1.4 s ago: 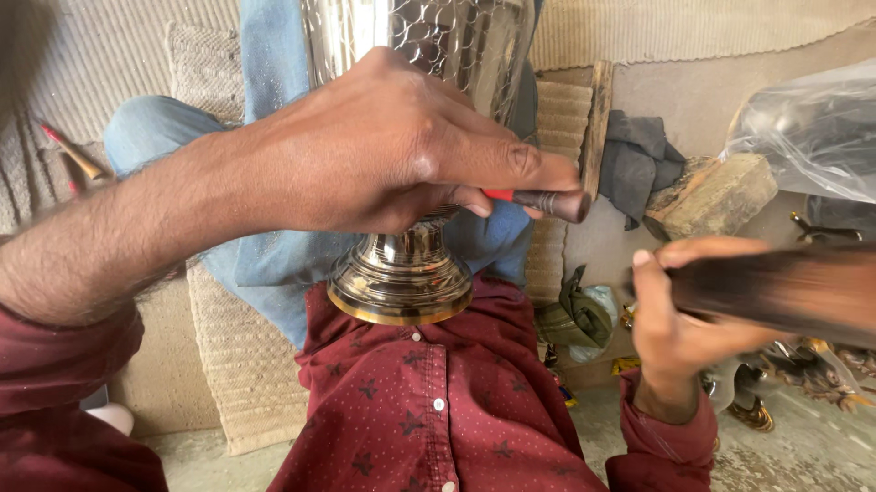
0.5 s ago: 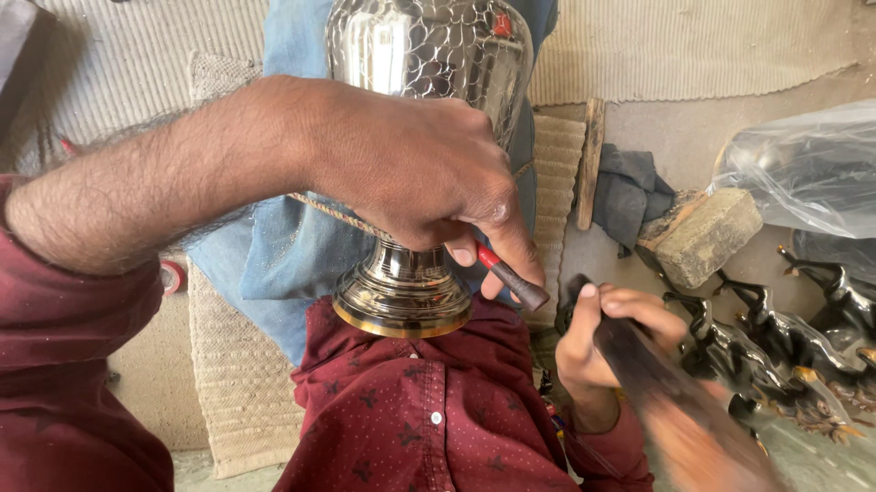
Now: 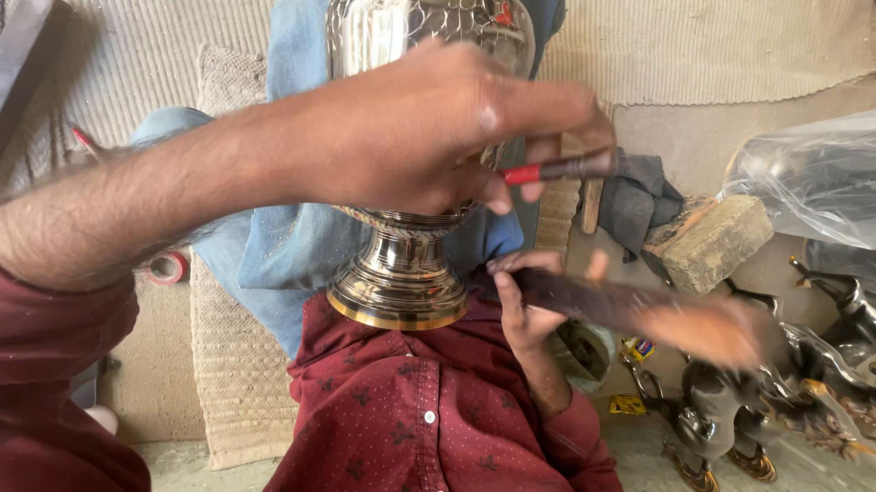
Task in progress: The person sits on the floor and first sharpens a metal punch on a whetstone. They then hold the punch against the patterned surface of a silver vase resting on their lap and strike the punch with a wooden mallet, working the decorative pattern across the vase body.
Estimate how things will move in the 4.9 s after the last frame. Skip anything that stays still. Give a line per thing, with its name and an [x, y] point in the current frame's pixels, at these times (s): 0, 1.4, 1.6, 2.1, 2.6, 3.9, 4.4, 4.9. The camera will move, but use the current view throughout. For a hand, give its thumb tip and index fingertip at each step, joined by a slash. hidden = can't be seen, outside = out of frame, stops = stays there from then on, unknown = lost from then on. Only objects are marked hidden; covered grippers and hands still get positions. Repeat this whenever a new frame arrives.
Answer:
metal punch with red band: [545, 171] [400, 139] [385, 146] [428, 156] [459, 167] [506, 267] [525, 252] [533, 235]
dark wooden mallet: [630, 312] [688, 159] [602, 99] [733, 95] [664, 132] [613, 325] [690, 336] [580, 249]
left hand: [513, 210]/[596, 157] [436, 162]/[391, 92] [422, 174]/[358, 129] [442, 171]/[425, 121] [457, 181]/[472, 140] [477, 260]/[562, 273] [486, 259]/[584, 260] [485, 227]/[570, 214]
right hand: [508, 278]/[593, 254] [621, 225]/[738, 179] [684, 201]/[775, 143] [725, 207]/[733, 135] [697, 217]/[767, 113] [561, 278]/[609, 277] [571, 280]/[626, 288] [575, 273]/[634, 257]

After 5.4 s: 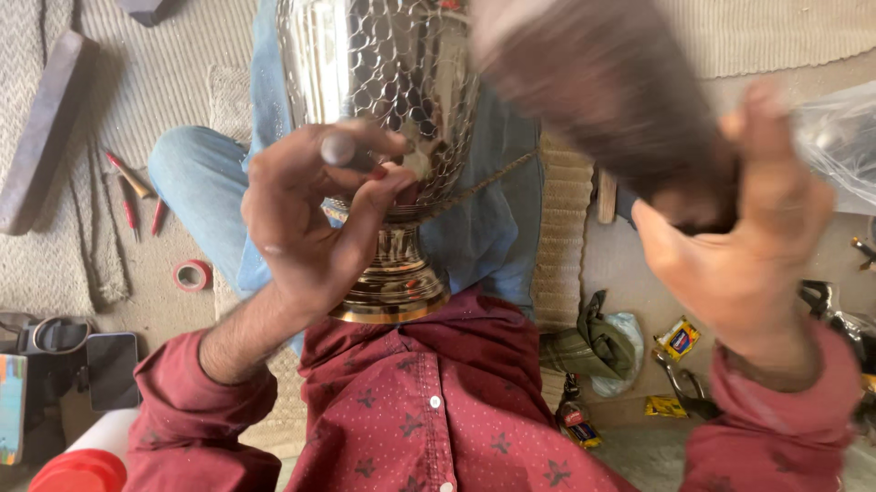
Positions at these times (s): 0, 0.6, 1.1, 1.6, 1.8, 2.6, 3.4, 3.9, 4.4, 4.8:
metal punch with red band: [359, 160] [471, 184] [499, 218] [493, 243] [513, 209] [526, 185] [411, 165] [428, 165] [444, 165] [458, 165]
dark wooden mallet: [609, 102] [596, 188] [603, 238] [587, 296] [602, 258] [721, 227] [693, 103] [501, 181] [504, 190] [599, 146]
left hand: [394, 172]/[341, 133] [449, 195]/[496, 152] [466, 236]/[553, 221] [468, 246]/[545, 243] [484, 225]/[571, 207] [464, 190]/[556, 159] [410, 175]/[416, 160] [366, 206]/[236, 167] [393, 190]/[360, 171] [455, 175]/[480, 126]
right hand: [648, 177]/[702, 116] [637, 232]/[693, 177] [548, 277]/[613, 240] [549, 268]/[586, 262] [541, 267]/[617, 246] [586, 242]/[687, 224] [667, 185]/[783, 74] [707, 188]/[613, 159] [722, 201]/[650, 130] [679, 201]/[754, 92]

